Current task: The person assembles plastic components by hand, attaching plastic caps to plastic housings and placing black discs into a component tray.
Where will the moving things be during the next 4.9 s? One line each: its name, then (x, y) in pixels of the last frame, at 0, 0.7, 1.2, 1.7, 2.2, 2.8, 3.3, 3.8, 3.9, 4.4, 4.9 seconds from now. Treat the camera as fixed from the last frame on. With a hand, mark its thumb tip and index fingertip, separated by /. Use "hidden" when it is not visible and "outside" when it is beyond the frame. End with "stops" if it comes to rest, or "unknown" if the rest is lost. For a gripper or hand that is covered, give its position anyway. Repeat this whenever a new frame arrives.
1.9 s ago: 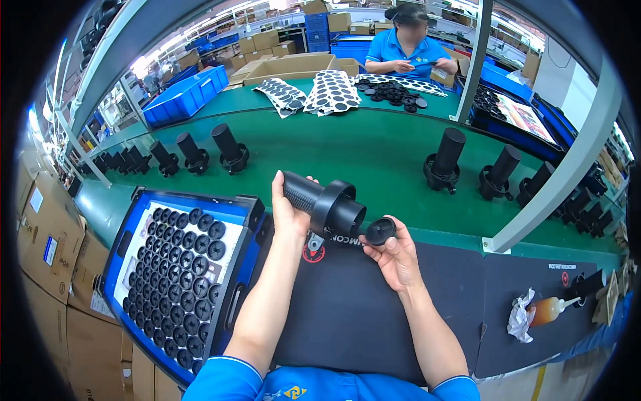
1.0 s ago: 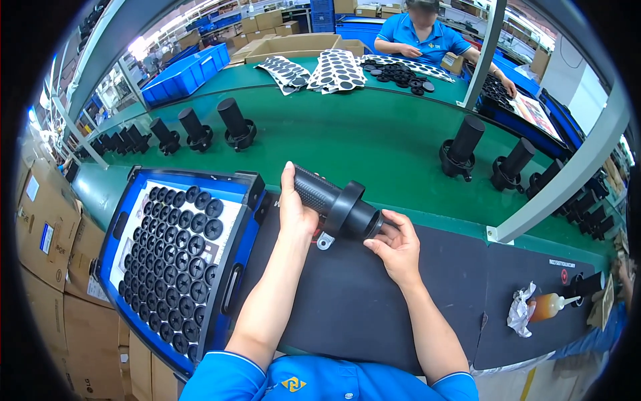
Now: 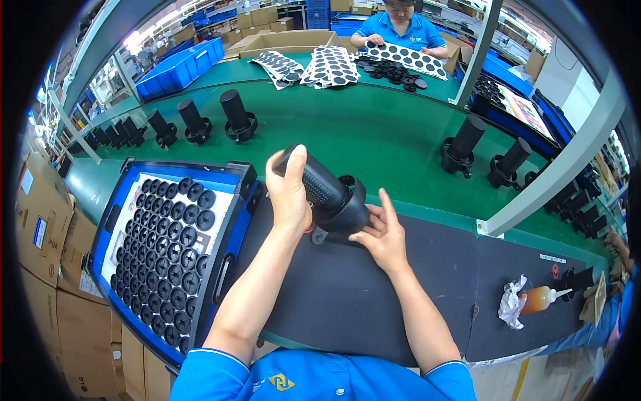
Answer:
black cylindrical plastic housing: (325, 193) (352, 150) (335, 170) (327, 201) (418, 137) (457, 145) stops
black cylindrical plastic housing: (236, 116) (236, 116) (236, 116) (236, 116) (236, 116) (236, 116) (236, 116) (236, 116) (236, 116) (236, 116) (281, 115)
round black plastic cap: hidden hidden hidden hidden hidden (185, 293) (211, 293) (209, 287) (195, 278) (280, 237) (380, 208)
left hand: (291, 150)/(283, 148) (356, 122)/(340, 115) (328, 132)/(320, 132) (340, 199)/(321, 169) (435, 131)/(416, 116) (174, 274)/(170, 256) (207, 303)/(209, 280) (207, 299)/(209, 276) (198, 291)/(197, 264) (277, 257)/(270, 208) (285, 102)/(255, 95)
right hand: (359, 232)/(380, 197) (411, 199)/(420, 190) (413, 197)/(419, 189) (414, 197)/(418, 189) (426, 195)/(424, 191) (437, 195)/(435, 189) (444, 194)/(442, 188) (442, 197)/(441, 189) (441, 200)/(441, 191) (279, 269)/(284, 218) (382, 220)/(388, 199)

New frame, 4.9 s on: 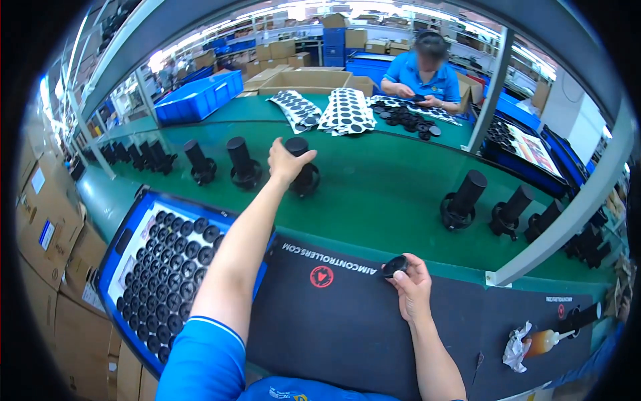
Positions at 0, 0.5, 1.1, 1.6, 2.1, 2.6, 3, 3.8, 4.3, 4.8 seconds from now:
black cylindrical plastic housing: (301, 166) (353, 219) (341, 246) (345, 251) (343, 252) (306, 214) (363, 222) (450, 193) stops
round black plastic cap: (395, 266) (406, 258) (385, 273) (384, 274) (383, 275) hidden hidden hidden hidden hidden
left hand: (306, 153)/(277, 143) (319, 187)/(328, 191) (301, 211)/(315, 218) (302, 214)/(312, 219) (307, 218)/(312, 220) (317, 221)/(290, 189) (379, 220)/(358, 194) (202, 322)/(200, 310) (208, 379)/(210, 358) (206, 373)/(208, 357)
right hand: (395, 277)/(402, 257) (413, 266)/(407, 247) (382, 289)/(394, 258) (373, 292)/(389, 261) (369, 293)/(385, 264) (393, 274)/(408, 246) (440, 250)/(440, 244) (454, 247)/(451, 240) stops

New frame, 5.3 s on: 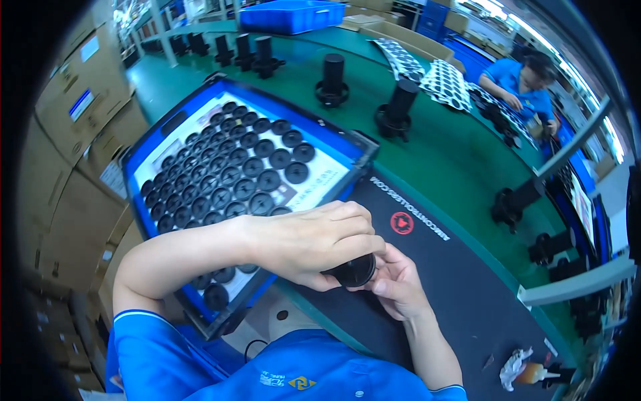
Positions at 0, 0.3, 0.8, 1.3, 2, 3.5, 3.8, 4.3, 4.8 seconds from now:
black cylindrical plastic housing: (397, 108) (397, 108) (429, 127) (428, 196) (426, 204) (514, 201) stops
round black plastic cap: (355, 269) (430, 260) (469, 241) (473, 244) (458, 244) hidden hidden hidden hidden
left hand: (337, 274)/(376, 250) (406, 235)/(445, 186) (436, 105)/(416, 94) (417, 153)/(418, 162) (418, 166)/(414, 169) (473, 172)/(473, 154) (225, 263)/(226, 253) (223, 305)/(234, 288) (224, 301)/(231, 277)
right hand: (370, 287)/(363, 240) (430, 273)/(427, 237) (466, 248)/(463, 231) (467, 253)/(467, 230) (441, 252)/(457, 230) (499, 253)/(492, 240) (508, 247)/(500, 235) (510, 246)/(504, 234) (508, 251)/(504, 238)

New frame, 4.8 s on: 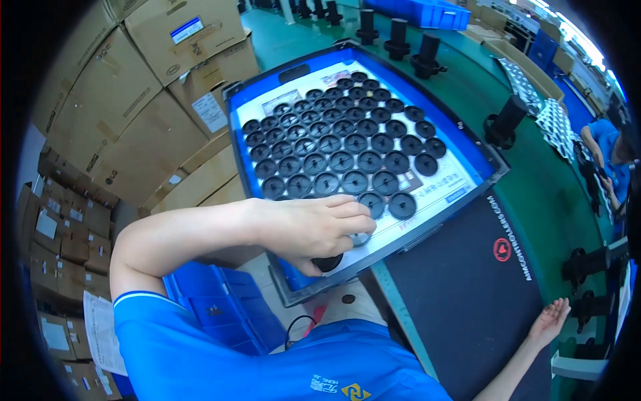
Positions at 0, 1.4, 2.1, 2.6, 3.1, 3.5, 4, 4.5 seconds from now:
black cylindrical plastic housing: (505, 121) (547, 220) (528, 247) (524, 250) (569, 212) (550, 232) (576, 237) (583, 267)
round black plastic cap: (327, 260) (554, 297) (542, 297) (539, 297) hidden hidden hidden hidden
left hand: (319, 268)/(338, 246) (558, 170)/(547, 178) (540, 198)/(529, 203) (540, 204)/(529, 210) (585, 205)/(572, 161) (567, 248)/(565, 215) (586, 239)/(583, 217) (355, 218)/(368, 197)
right hand: (564, 312)/(565, 298) (548, 306)/(553, 285) (519, 302)/(547, 288) (513, 300)/(545, 292) (542, 303)/(563, 302) (556, 309)/(560, 308) (553, 305)/(556, 302) (557, 310)/(558, 305)

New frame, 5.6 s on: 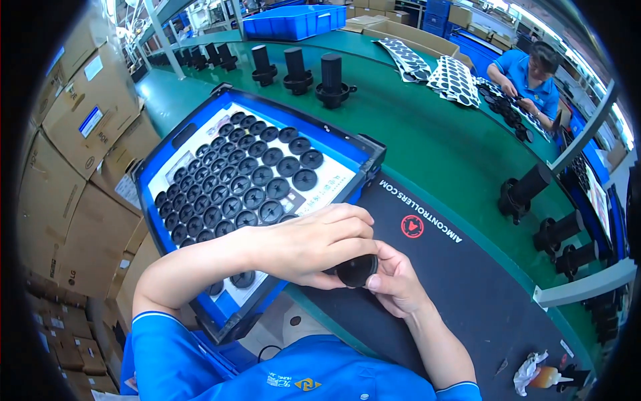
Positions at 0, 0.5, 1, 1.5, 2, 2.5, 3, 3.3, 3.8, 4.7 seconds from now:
black cylindrical plastic housing: (333, 81) (334, 86) (434, 127) (448, 197) (444, 210) (423, 220) (428, 224) (435, 227) (426, 225) (523, 200)
round black plastic cap: (357, 269) (434, 235) (466, 217) (486, 253) (490, 255) (461, 261) (452, 261) (456, 260) hidden hidden
left hand: (340, 277)/(372, 249) (330, 74)/(303, 69) (410, 79)/(406, 87) (415, 152)/(423, 157) (403, 165)/(416, 167) (393, 167)/(403, 176) (394, 166)/(407, 176) (403, 173)/(412, 179) (427, 219)/(424, 187) (496, 168)/(489, 150)
right hand: (362, 284)/(352, 239) (438, 245)/(443, 220) (467, 226)/(466, 205) (490, 266)/(489, 236) (490, 270)/(491, 241) (452, 281)/(474, 247) (438, 278)/(461, 248) (435, 276)/(461, 247) (483, 256)/(489, 244) (500, 257)/(496, 248)

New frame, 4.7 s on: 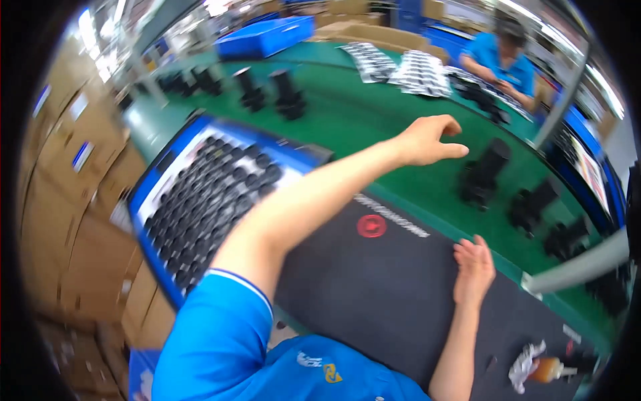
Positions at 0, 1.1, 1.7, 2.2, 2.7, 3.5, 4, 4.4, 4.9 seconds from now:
black cylindrical plastic housing: (287, 94) (287, 94) (287, 94) (375, 92) (422, 205) (379, 218) (384, 224) (391, 227) (366, 240)
round black plastic cap: hidden (331, 265) (423, 242) (432, 234) (458, 251) (412, 258) (411, 260) (415, 263) hidden
left hand: (456, 153)/(449, 134) (296, 268)/(320, 242) (297, 99)/(275, 88) (354, 68)/(344, 75) (381, 146)/(397, 157) (334, 165)/(355, 171) (334, 169)/(356, 175) (346, 177)/(362, 176) (370, 236)/(359, 204)
right hand: (477, 247)/(475, 237) (335, 265)/(319, 236) (428, 248)/(426, 225) (442, 238)/(435, 218) (472, 270)/(469, 241) (415, 276)/(430, 246) (404, 278)/(423, 248) (404, 274)/(421, 247) (466, 249)/(466, 236)

